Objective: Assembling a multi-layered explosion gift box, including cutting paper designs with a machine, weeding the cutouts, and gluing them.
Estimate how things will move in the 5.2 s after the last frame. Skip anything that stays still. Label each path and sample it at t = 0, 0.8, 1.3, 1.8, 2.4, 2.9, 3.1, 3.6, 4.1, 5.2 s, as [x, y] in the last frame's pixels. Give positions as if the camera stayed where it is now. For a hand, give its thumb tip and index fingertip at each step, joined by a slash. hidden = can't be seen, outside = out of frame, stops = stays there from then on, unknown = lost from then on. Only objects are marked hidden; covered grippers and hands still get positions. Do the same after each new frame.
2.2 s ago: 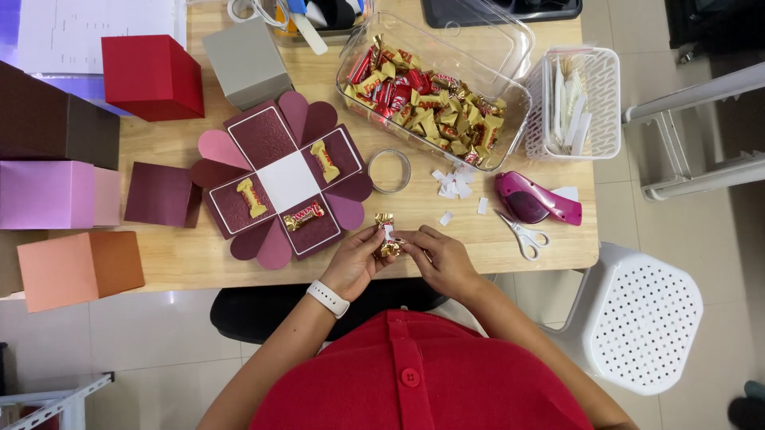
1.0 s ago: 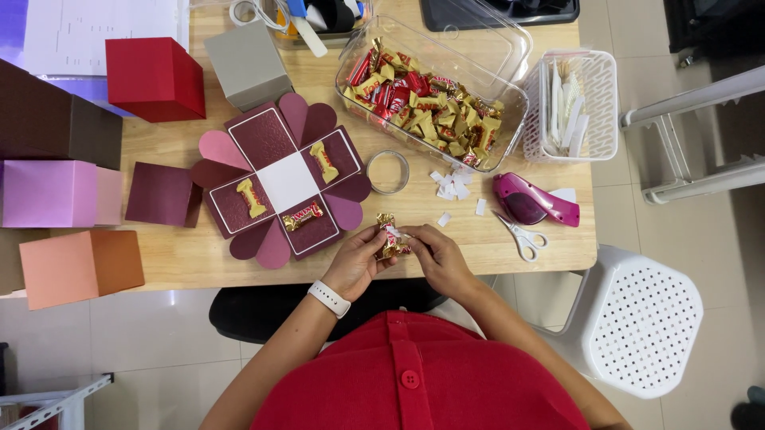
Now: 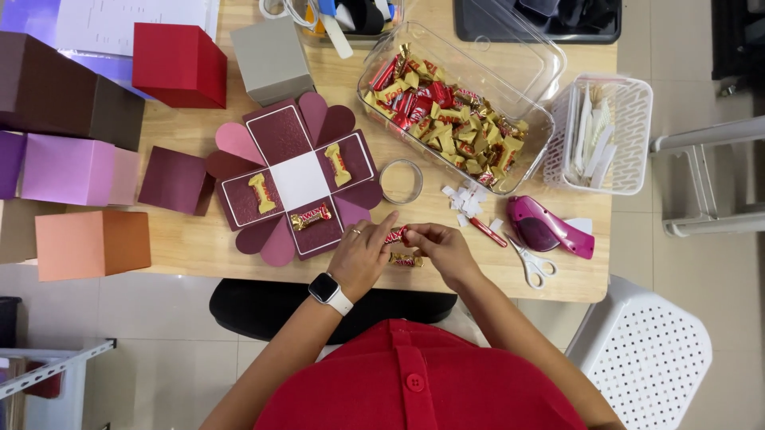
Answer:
gold and red Twix candy: [397, 235] [452, 235] [448, 234] [404, 228] [334, 233] stops
maroon and pink explosion box: [299, 180] [286, 175] [306, 198] [309, 207] stops
left hand: [385, 244]/[396, 214] [357, 158]/[356, 164] [253, 178]/[244, 165] [262, 230]/[253, 229] [317, 240]/[318, 239] [318, 243]/[320, 247] stops
right hand: [406, 235]/[406, 228] [463, 237]/[462, 233] [466, 236]/[467, 231] [420, 225]/[422, 220] [340, 225]/[340, 223] stops

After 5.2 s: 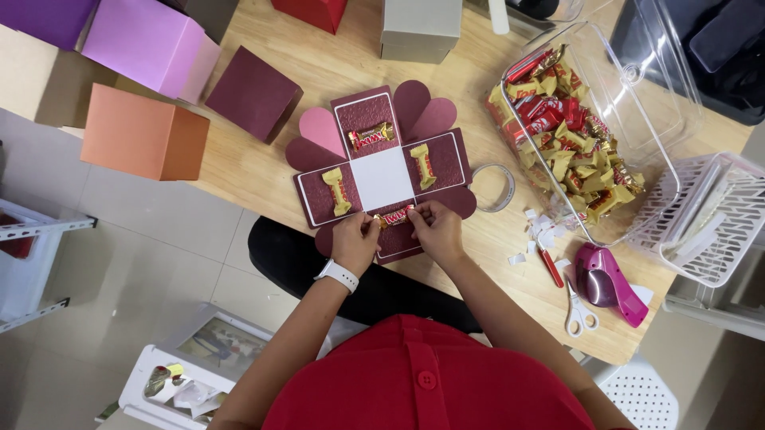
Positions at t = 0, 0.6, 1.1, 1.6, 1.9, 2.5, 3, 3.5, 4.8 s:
left hand: [379, 223]/[377, 228] [425, 266]/[412, 212] [427, 269]/[412, 212] [331, 206]/[296, 183] [351, 200]/[329, 171] [373, 132]/[369, 94] [381, 164]/[377, 115] [60, 324]/[68, 308] outside
right hand: [412, 212]/[412, 212] [471, 239]/[468, 237] [462, 219]/[461, 214] [467, 165]/[463, 154] [429, 169]/[425, 164] [491, 191]/[488, 180] [469, 201]/[465, 185] [122, 253]/[119, 248] outside

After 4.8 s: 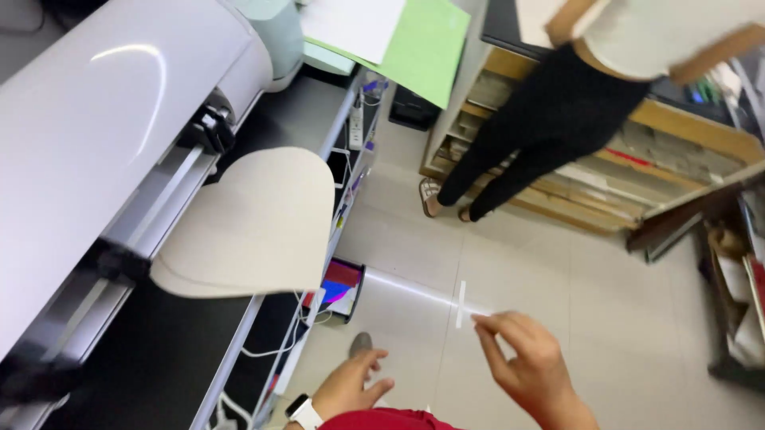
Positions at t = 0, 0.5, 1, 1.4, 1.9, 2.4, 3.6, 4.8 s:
worn green cutting mat: [400, 36] [400, 36] [400, 36] [400, 36] [400, 36] [400, 36] [391, 31] [410, 162]
white cardstock sheet: [353, 21] [353, 21] [353, 21] [344, 1] outside outside [361, 0] [393, 154]
left hand: [393, 384]/[387, 355] [388, 232]/[374, 228] [409, 174]/[390, 177] [414, 148]/[398, 149] [408, 127]/[392, 129] [411, 122]/[394, 124] [416, 86]/[410, 87] [442, 207]/[419, 214]
right hand: [479, 328]/[476, 321] [428, 50]/[421, 45] [379, 41]/[362, 12] [367, 34]/[339, 18] [355, 1]/[375, 4] outside outside [408, 77]/[413, 79]

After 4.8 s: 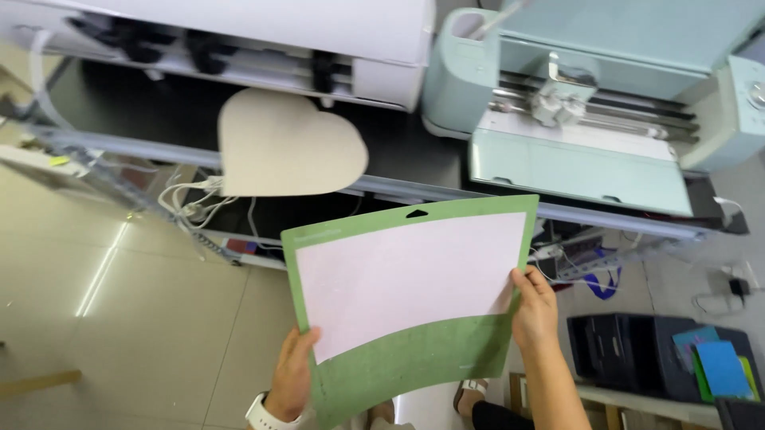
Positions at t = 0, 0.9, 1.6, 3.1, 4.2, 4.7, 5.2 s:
worn green cutting mat: [412, 305] outside outside outside outside outside outside
white cardstock sheet: [409, 277] outside outside outside outside outside outside
green cutting mat with red foil: hidden outside outside [107, 23] outside outside outside
left hand: [315, 328]/[321, 311] outside outside outside outside outside outside
right hand: [516, 272]/[517, 280] [99, 283]/[91, 295] outside outside outside outside outside

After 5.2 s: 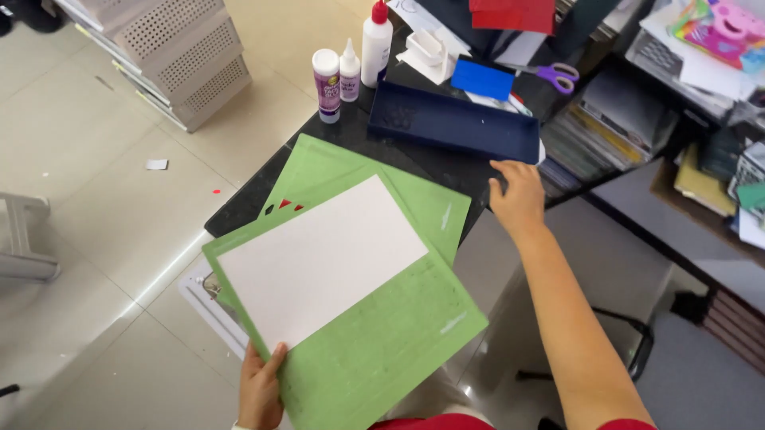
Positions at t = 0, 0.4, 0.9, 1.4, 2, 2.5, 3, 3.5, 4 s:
worn green cutting mat: [347, 299] [357, 280] [353, 281] [356, 280] [370, 278] [373, 271] stops
white cardstock sheet: [323, 260] [333, 247] [331, 250] [333, 247] [340, 253] [337, 236] [340, 233] [345, 234] [348, 231]
navy blue tray: [454, 123] [461, 125] [481, 130] stops
left hand: [283, 345]/[272, 324] [308, 336]/[289, 323] [314, 350]/[295, 334] [316, 353]/[302, 326] [329, 356]/[313, 331] [372, 323]/[331, 288] [364, 305]/[329, 280] [309, 288]/[264, 276] [266, 279]/[256, 271]
right hand: [495, 180]/[492, 163] [484, 153]/[474, 148] [506, 158]/[495, 156] [472, 171]/[464, 155] [339, 335]/[299, 304] [338, 271]/[313, 273] [332, 262]/[313, 258] [343, 260]/[323, 257] [350, 260]/[328, 256]

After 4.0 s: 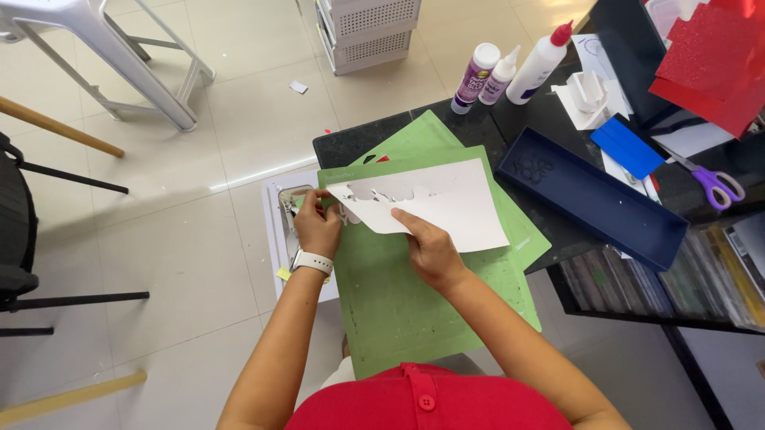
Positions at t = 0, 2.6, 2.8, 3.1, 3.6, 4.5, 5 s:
worn green cutting mat: [421, 254] [464, 276] [478, 287] [472, 289] [443, 316] stops
white cardstock sheet: [421, 205] [405, 214] [411, 213] [423, 229] [430, 226] stops
green cutting mat with red foil: [416, 136] [416, 136] [388, 134] [352, 152] [156, 111] [352, 236] [379, 360]
right hand: [408, 230]/[393, 215] [410, 267]/[391, 233] [413, 264]/[397, 235] [421, 280]/[395, 256] [416, 278]/[386, 255] [428, 387]/[450, 348] outside

